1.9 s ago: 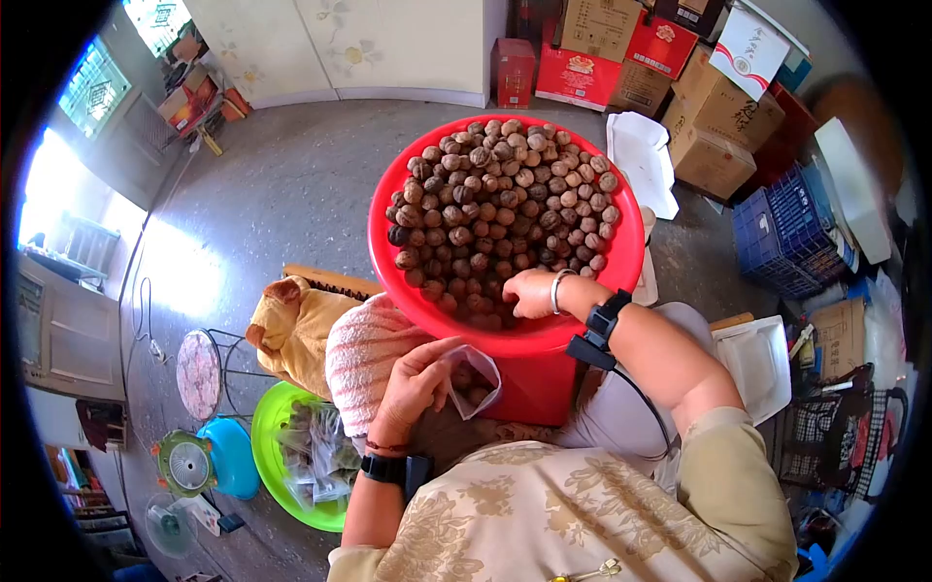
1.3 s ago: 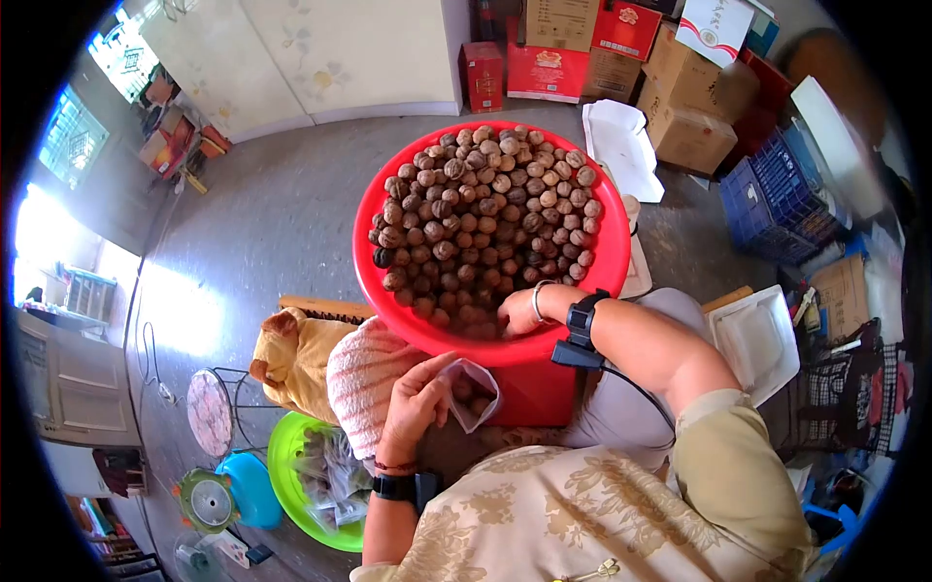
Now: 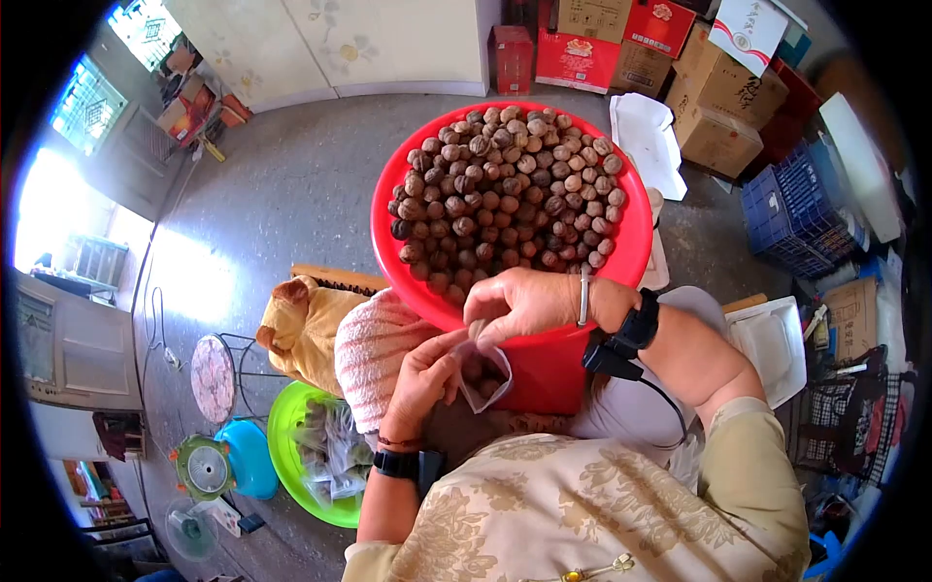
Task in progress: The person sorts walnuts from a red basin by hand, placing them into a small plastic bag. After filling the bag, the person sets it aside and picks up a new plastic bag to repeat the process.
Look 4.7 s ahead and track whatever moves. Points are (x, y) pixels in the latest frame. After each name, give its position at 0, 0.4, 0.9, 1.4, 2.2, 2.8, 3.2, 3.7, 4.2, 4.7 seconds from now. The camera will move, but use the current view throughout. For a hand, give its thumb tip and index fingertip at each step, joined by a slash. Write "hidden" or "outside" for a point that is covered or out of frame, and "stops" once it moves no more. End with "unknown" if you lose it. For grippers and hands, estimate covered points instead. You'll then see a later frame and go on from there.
right hand: (482, 336)/(475, 324) (505, 250)/(506, 248) (532, 276)/(539, 269) (535, 302)/(536, 289) (509, 304)/(515, 289) (510, 248)/(516, 243) (535, 273)/(523, 265) (536, 304)/(523, 286) (537, 313)/(536, 303) (490, 277)/(496, 273)

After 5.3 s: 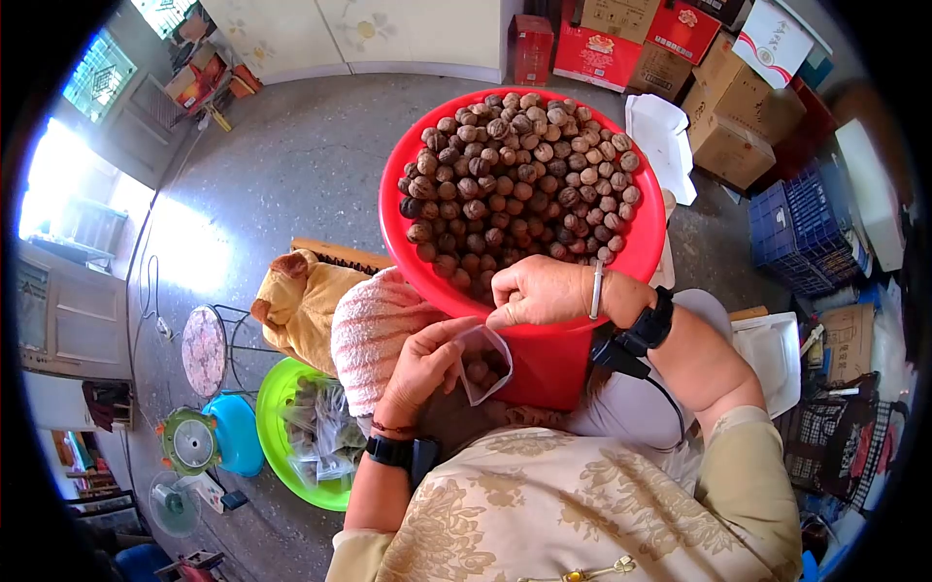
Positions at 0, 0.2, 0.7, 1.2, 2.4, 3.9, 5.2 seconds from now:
right hand: (492, 322)/(502, 311) (500, 326)/(498, 310) (503, 242)/(503, 234) (534, 287)/(528, 269) (511, 265)/(511, 249) (499, 288)/(492, 275) (513, 275)/(516, 265)

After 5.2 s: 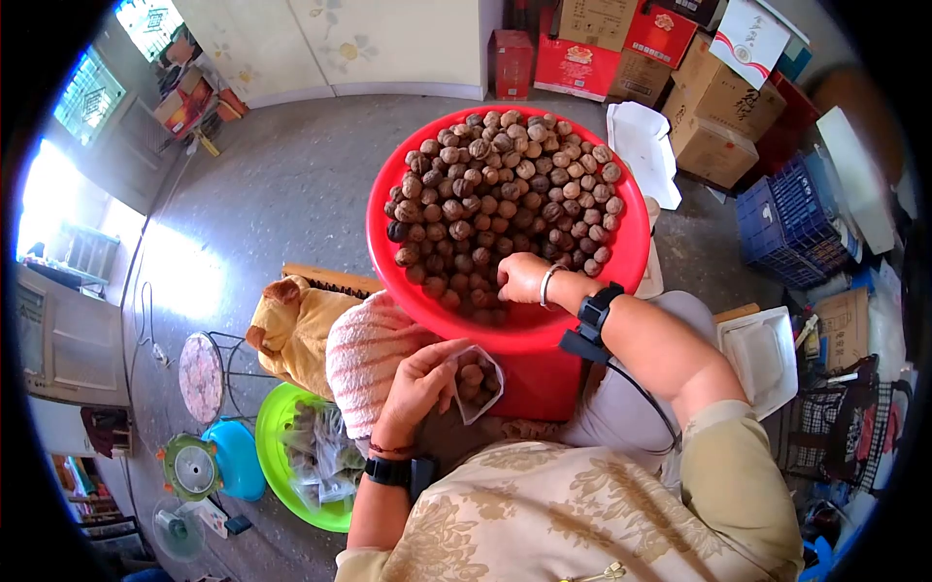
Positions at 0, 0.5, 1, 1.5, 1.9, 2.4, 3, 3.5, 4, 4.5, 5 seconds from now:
brown walnut: hidden hidden (491, 257) (469, 360) hidden hidden hidden hidden hidden hidden hidden
right hand: (501, 293)/(504, 282) (488, 253)/(480, 238) (491, 254)/(495, 246) (472, 326)/(468, 315) (491, 288)/(496, 278) (476, 302)/(492, 286) (469, 318)/(479, 305) (486, 298)/(492, 290) (495, 309)/(498, 299) (489, 315)/(492, 302) (472, 341)/(472, 327)

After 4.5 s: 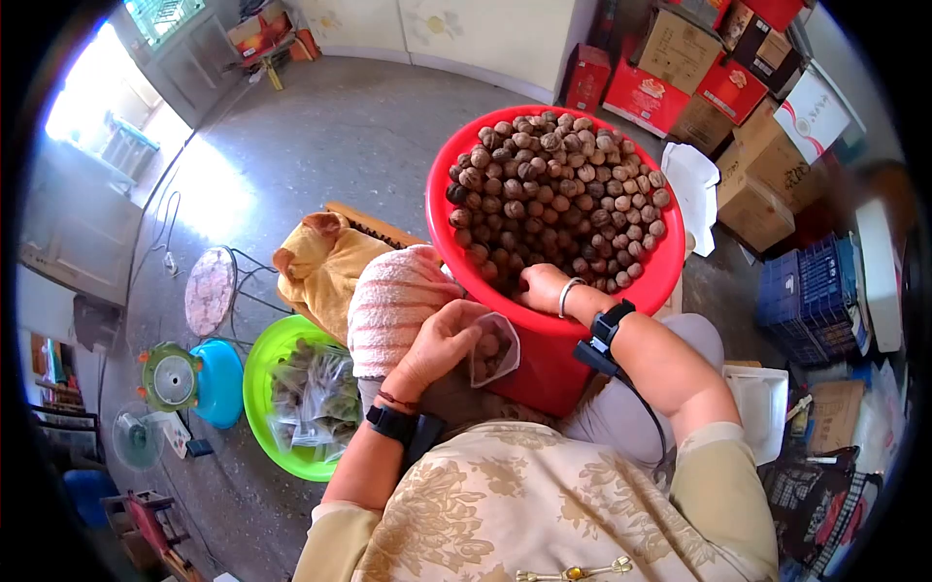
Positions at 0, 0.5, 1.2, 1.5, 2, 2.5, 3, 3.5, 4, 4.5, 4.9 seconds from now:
small clear plastic bag: (492, 348) (487, 350) (491, 381) (500, 378) (492, 375) (494, 381) (258, 356) (288, 428) (314, 420) stops
left hand: (481, 326)/(488, 311) (472, 324)/(483, 312) (485, 347)/(489, 338) (495, 357)/(499, 341) (490, 362)/(490, 353) (485, 368)/(480, 360) (259, 339)/(258, 349) (280, 421)/(285, 425) (322, 449)/(315, 446) (317, 340)/(316, 329) (421, 294)/(426, 281)
right hand: (520, 296)/(525, 285) (512, 303)/(514, 291) (514, 360)/(509, 353) (518, 365)/(520, 361) (512, 357)/(510, 351) (500, 360)/(503, 359) (492, 348)/(500, 339) (486, 363)/(488, 352) (485, 356)/(488, 348) (510, 353)/(517, 343) (745, 283)/(748, 284)

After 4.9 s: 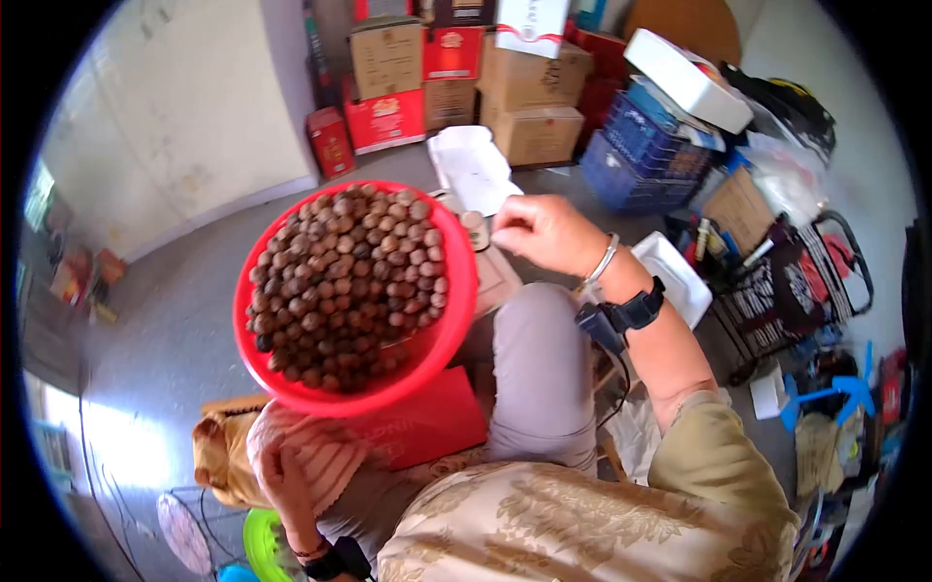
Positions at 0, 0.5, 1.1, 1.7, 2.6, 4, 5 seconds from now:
small clear plastic bag: hidden (631, 297) (642, 287) (459, 288) (362, 426) (354, 451) (358, 460)
brown walnut: hidden hidden hidden hidden hidden (316, 407) (357, 438)
left hand: (282, 446)/(279, 434) (294, 445)/(295, 437) (299, 445)/(300, 437) (340, 439)/(341, 432) (323, 446)/(322, 446) (327, 449)/(327, 446) (336, 449)/(334, 447)
right hand: (499, 238)/(505, 234) (632, 294)/(635, 291) (651, 276)/(651, 278) (433, 307)/(435, 311) (357, 415)/(366, 411) (326, 410)/(314, 407) (360, 455)/(350, 446)

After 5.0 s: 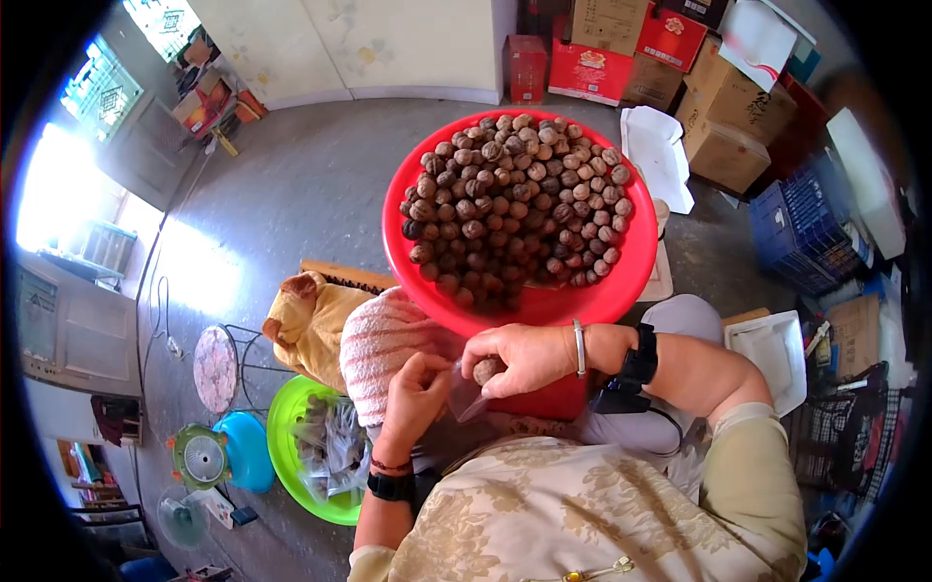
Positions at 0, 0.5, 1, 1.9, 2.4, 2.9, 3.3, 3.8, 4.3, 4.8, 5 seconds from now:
brown walnut: hidden hidden hidden hidden (495, 278) (463, 365) hidden hidden hidden hidden hidden
right hand: (482, 389)/(474, 376) (476, 317)/(479, 302) (532, 294)/(522, 289) (498, 290)/(491, 275) (494, 283)/(495, 275) (469, 338)/(463, 323) (519, 284)/(514, 283) (532, 309)/(522, 304) (485, 312)/(484, 296) (499, 389)/(490, 375) (502, 389)/(504, 379)

